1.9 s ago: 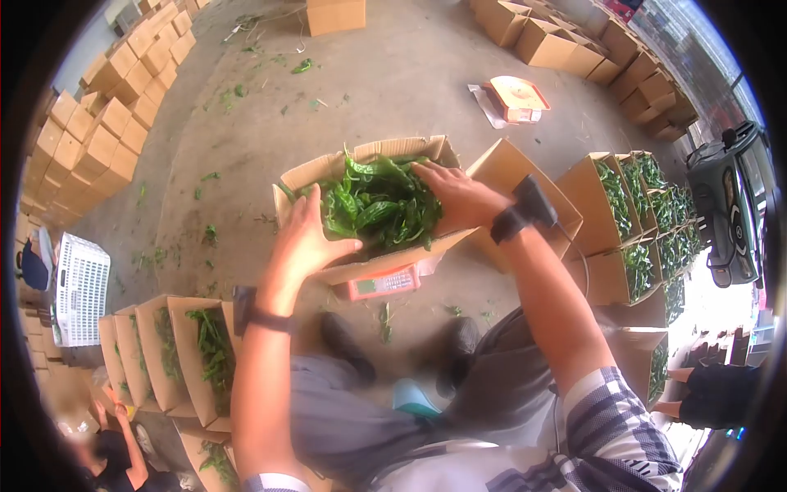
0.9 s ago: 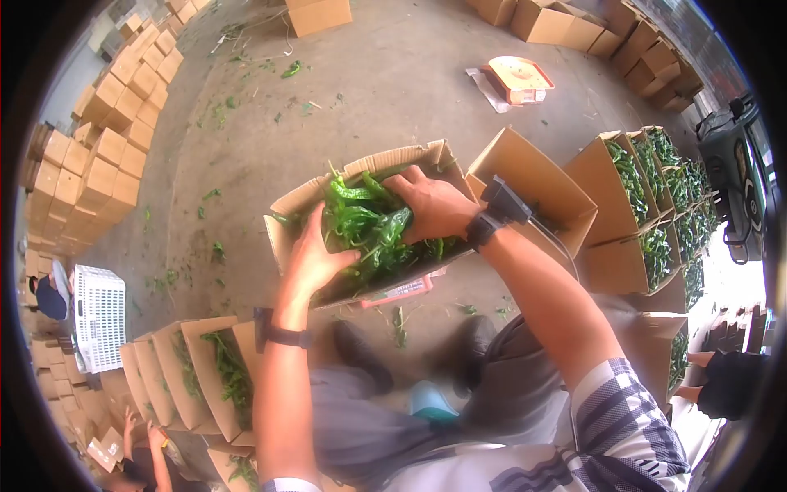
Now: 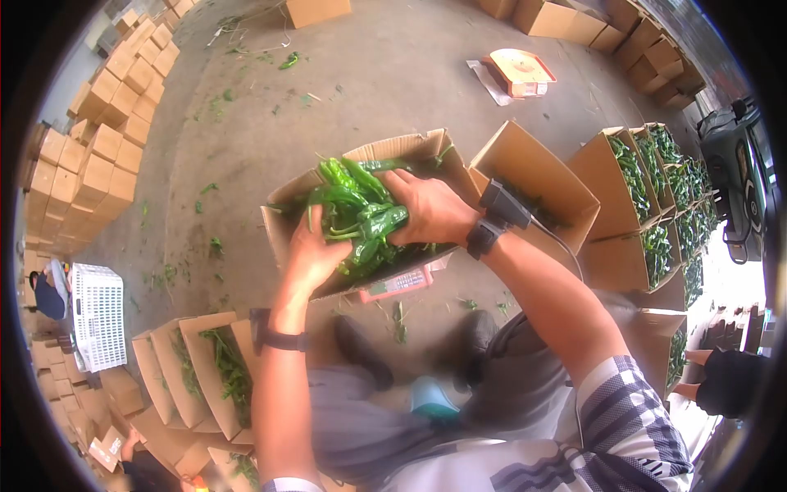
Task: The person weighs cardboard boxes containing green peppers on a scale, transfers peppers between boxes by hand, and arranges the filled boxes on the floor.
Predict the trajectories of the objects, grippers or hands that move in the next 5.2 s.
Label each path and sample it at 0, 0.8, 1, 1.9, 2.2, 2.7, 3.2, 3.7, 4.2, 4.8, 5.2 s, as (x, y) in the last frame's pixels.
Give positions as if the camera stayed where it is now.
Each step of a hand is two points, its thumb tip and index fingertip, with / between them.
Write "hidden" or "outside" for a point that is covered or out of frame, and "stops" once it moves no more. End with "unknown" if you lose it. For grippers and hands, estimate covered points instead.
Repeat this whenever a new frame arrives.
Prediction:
cardboard box with a few green peppers: (536, 191) (536, 191) (536, 191) (527, 196) (529, 218) (511, 240) stops
bunch of green peppers: (359, 209) (402, 105) (536, 107) hidden hidden hidden hidden hidden hidden hidden hidden
bunch of green peppers: hidden hidden hidden hidden hidden (370, 221) (363, 217) (350, 202) (374, 185) (568, 204) hidden
left hand: (344, 238)/(329, 192) (378, 155)/(364, 81) (505, 144)/(503, 75) (478, 144)/(459, 113) (371, 183)/(346, 151) (362, 270)/(330, 208) (354, 261)/(345, 210) (333, 233)/(333, 176) (348, 222)/(357, 152) (550, 209)/(573, 176) (315, 149)/(285, 125)
right hand: (393, 233)/(378, 179) (421, 176)/(431, 93) (533, 168)/(546, 102) (534, 234)/(536, 230) (537, 263)/(539, 263) (408, 245)/(374, 189) (389, 239)/(359, 201) (381, 207)/(353, 167) (406, 194)/(378, 144) (566, 235)/(579, 198) (553, 226)/(553, 201)

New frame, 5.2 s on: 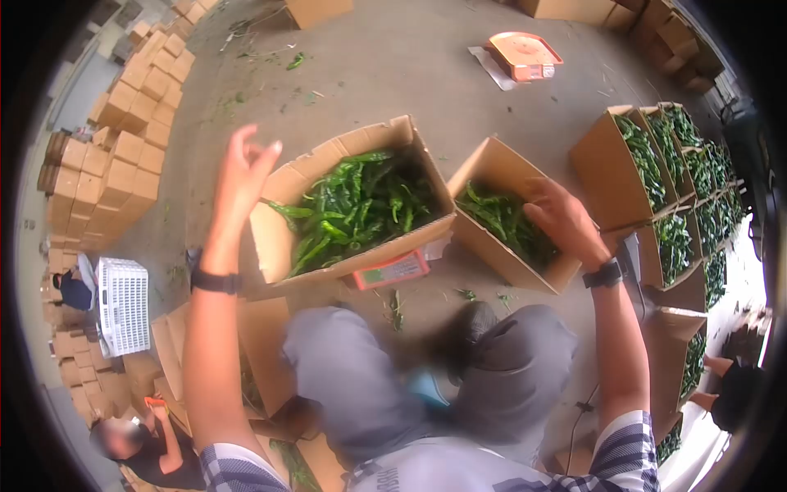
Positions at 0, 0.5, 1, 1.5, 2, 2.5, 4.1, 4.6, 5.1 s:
cardboard box of green peppers: (353, 205) (351, 211) (299, 330) (287, 376) (298, 358) (265, 350) hidden hidden hidden
left hand: (276, 148)/(255, 129) (273, 257)/(269, 261) (285, 409)/(295, 412) (318, 424)/(324, 418) (319, 417)/(322, 404) (288, 409)/(273, 404) (394, 325)/(400, 303) unknown
right hand: (530, 209)/(532, 182) (455, 193)/(465, 188) (321, 251)/(326, 240) (258, 349)/(262, 335) (356, 283)/(355, 260) (430, 273)/(423, 252) (503, 394)/(505, 393) unknown

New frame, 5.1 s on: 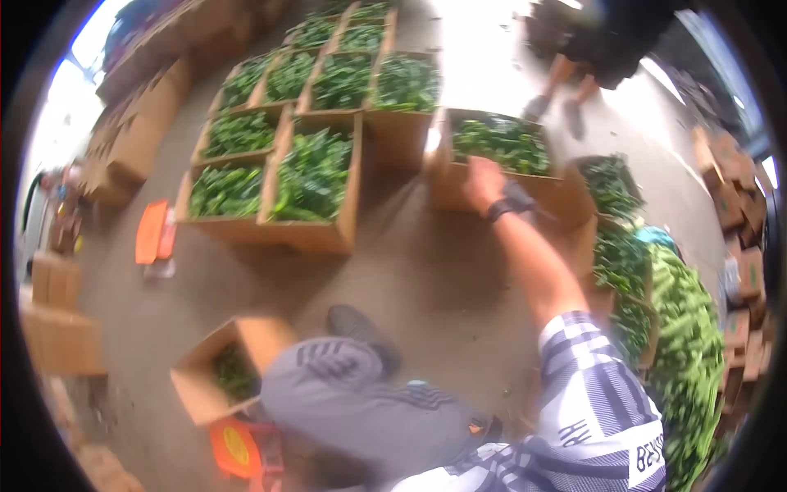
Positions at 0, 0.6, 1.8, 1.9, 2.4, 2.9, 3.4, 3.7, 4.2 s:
cardboard box with a few green peppers: (230, 369) (231, 370) (201, 342) stops
cardboard box of green peppers: (494, 157) (469, 206) (410, 296) (402, 290) (302, 304) (224, 439) (196, 474) stops
left hand: outside/(267, 487) (252, 383)/(264, 384) (340, 341)/(336, 345) (334, 337)/(331, 342) (263, 385)/(271, 389) outside outside outside outside
right hand: (472, 184)/(473, 162) (484, 253)/(480, 250) (479, 275)/(492, 278) (467, 271)/(482, 274) (362, 234)/(369, 227) (241, 372)/(250, 359) (178, 425)/(180, 413) (179, 440)/(183, 428) (185, 415)/(183, 399)

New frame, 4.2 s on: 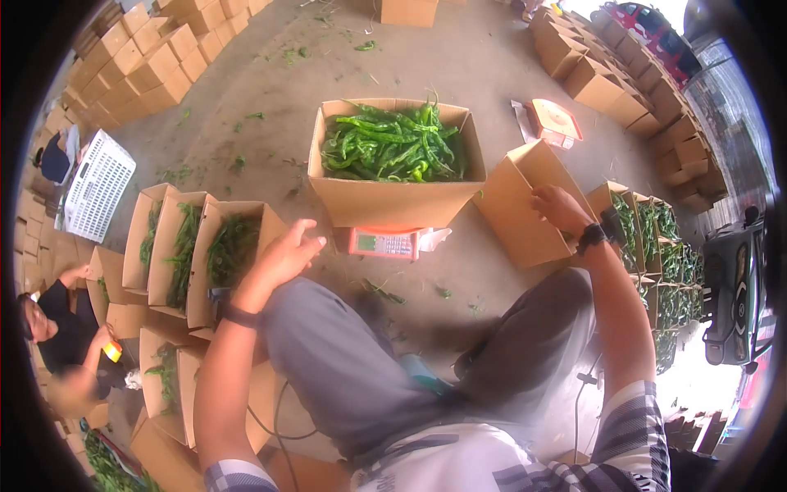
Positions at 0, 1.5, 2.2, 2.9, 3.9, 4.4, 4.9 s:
bunch of green peppers: (396, 141) (405, 133) (407, 143) (408, 137) (492, 73) (560, 195) hidden
left hand: (319, 236)/(312, 223) (376, 140)/(348, 102) (391, 177)/(382, 126) (385, 158)/(391, 115) (452, 86)/(470, 50) (539, 193)/(549, 166) (401, 159)/(379, 126)
right hand: (530, 202)/(530, 197) (433, 163)/(443, 111) (433, 181)/(434, 132) (427, 162)/(430, 121) (494, 108)/(516, 72) (550, 222)/(568, 196) (506, 168)/(507, 137)

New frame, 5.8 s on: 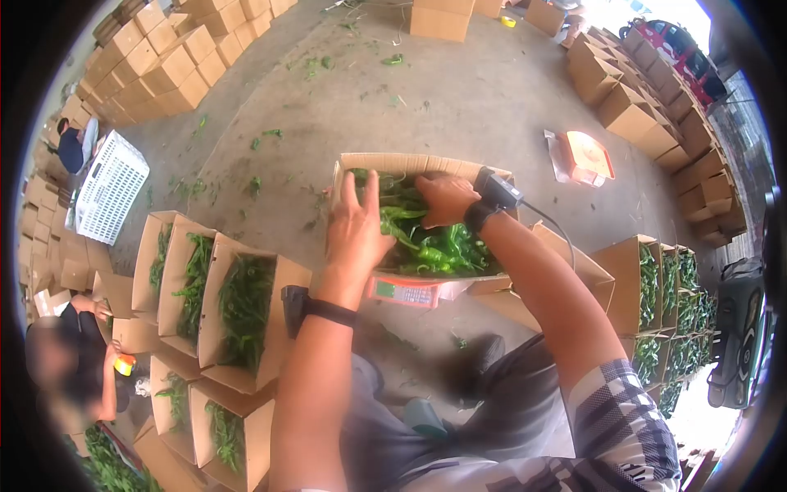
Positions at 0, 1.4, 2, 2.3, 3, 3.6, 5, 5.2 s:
bunch of green peppers: (403, 212) (426, 175) (529, 165) (627, 226) (558, 292) hidden hidden hidden
small handful of green peppers: hidden hidden hidden hidden hidden (449, 234) (410, 236) (393, 242)
green pepper: hidden hidden hidden hidden hidden hidden (438, 287) (420, 290)
left hand: (383, 237)/(369, 171) (400, 196)/(403, 153) (490, 179)/(506, 130) (594, 227)/(622, 195) (473, 204)/(451, 168) (345, 206)/(308, 170) (413, 281)/(429, 253) (373, 277)/(423, 266)
right hand: (423, 227)/(422, 185) (453, 193)/(442, 166) (544, 195)/(540, 159) (620, 248)/(627, 218) (569, 277)/(572, 247) (458, 260)/(447, 203) (411, 236)/(403, 213) (410, 231)/(380, 216)

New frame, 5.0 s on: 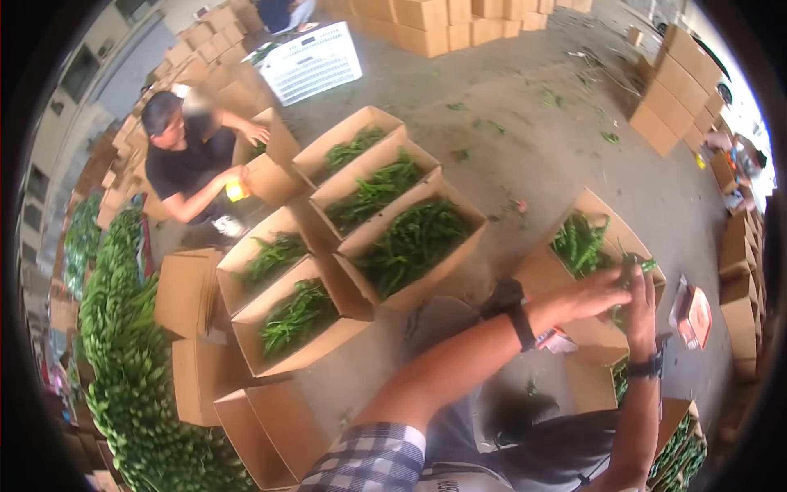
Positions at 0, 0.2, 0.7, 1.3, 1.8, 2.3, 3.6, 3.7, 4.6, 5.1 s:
small handful of green peppers: (635, 271) (631, 266) (482, 249) hidden hidden hidden hidden hidden hidden hidden
green pepper: (621, 314) (616, 307) (578, 327) (565, 373) (664, 321) hidden hidden hidden hidden hidden
small handful of green peppers: hidden hidden hidden hidden hidden hidden (634, 289) (646, 286) (697, 326) (645, 391)
a few green peppers: hidden hidden hidden hidden hidden hidden (600, 233) (603, 232) (618, 216) (657, 288)
left hand: (636, 292)/(637, 287) (629, 274)/(631, 292) (482, 239)/(486, 244) (297, 161)/(294, 157) (582, 224)/(579, 203) (618, 220)/(604, 198) (600, 238)/(597, 225) (605, 234)/(601, 221) (625, 216)/(621, 215) (663, 285)/(660, 280)
right hand: (634, 271)/(628, 256) (642, 267)/(622, 248) (604, 313)/(589, 306) (585, 360)/(568, 361) (654, 318)/(651, 317) (609, 305)/(626, 280) (633, 310)/(642, 286) (643, 305)/(652, 282) (687, 340)/(697, 325) (676, 361)/(683, 349)

